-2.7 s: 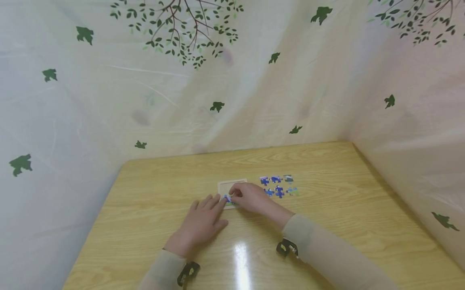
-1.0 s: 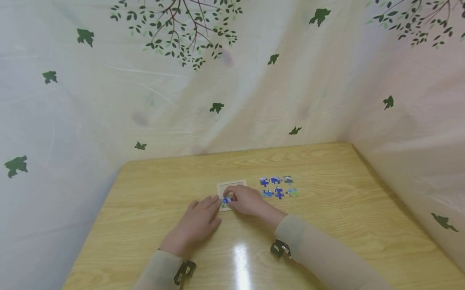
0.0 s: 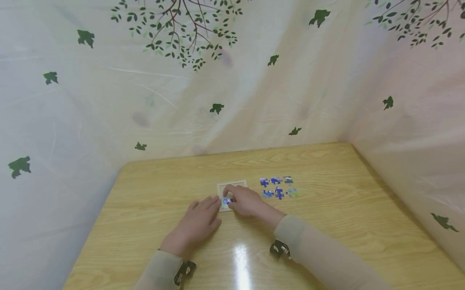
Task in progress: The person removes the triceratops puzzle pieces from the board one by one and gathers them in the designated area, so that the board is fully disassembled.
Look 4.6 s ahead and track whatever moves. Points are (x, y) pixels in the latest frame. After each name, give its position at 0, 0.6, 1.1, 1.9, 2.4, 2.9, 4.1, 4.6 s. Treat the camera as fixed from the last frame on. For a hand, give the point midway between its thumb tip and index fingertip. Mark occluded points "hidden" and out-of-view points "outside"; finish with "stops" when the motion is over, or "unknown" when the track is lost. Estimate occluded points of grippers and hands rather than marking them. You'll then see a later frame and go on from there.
blue and green corner puzzle piece: (226, 202) (226, 202) (226, 202) (242, 198) (260, 199) (268, 204) (269, 207) (269, 208)
right hand: (226, 202) (227, 201) (228, 199) (243, 193) (262, 196) (271, 200) (271, 206) (272, 206)

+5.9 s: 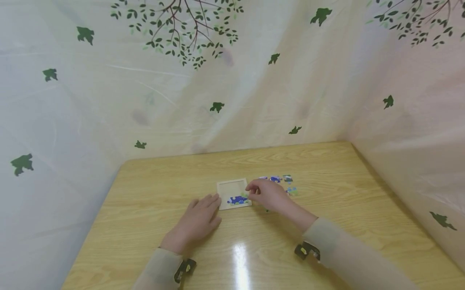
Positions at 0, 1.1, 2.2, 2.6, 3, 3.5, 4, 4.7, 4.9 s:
dark blue edge puzzle piece: (235, 201) (235, 201) (235, 200) (235, 201) (235, 201) (236, 200) (235, 198) (253, 194) (260, 193)
right hand: (248, 194) (238, 196) (238, 200) (238, 201) (239, 201) (239, 200) (239, 198) (257, 192) (265, 192)

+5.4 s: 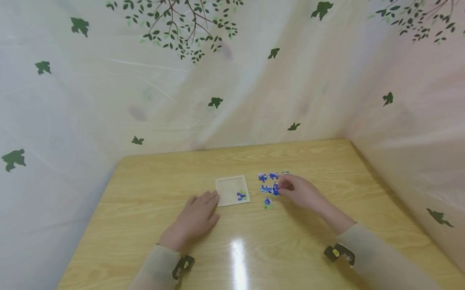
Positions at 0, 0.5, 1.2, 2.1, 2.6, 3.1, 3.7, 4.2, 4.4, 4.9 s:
dark blue edge puzzle piece: (276, 190) (283, 201) stops
right hand: (279, 190) (286, 198) (285, 201) (284, 201) (284, 202) (284, 202) (284, 201) (276, 190) (268, 187) (251, 188)

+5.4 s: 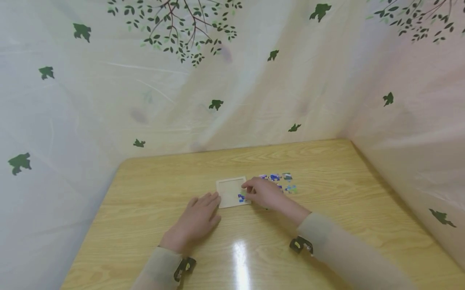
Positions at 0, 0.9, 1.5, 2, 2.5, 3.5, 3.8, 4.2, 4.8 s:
blue and light green corner puzzle piece: (242, 197) (242, 197) (243, 197) (243, 195) (262, 191) (297, 200) (298, 203) stops
right hand: (244, 193) (243, 198) (242, 197) (243, 193) (262, 186) (297, 195) (298, 198) stops

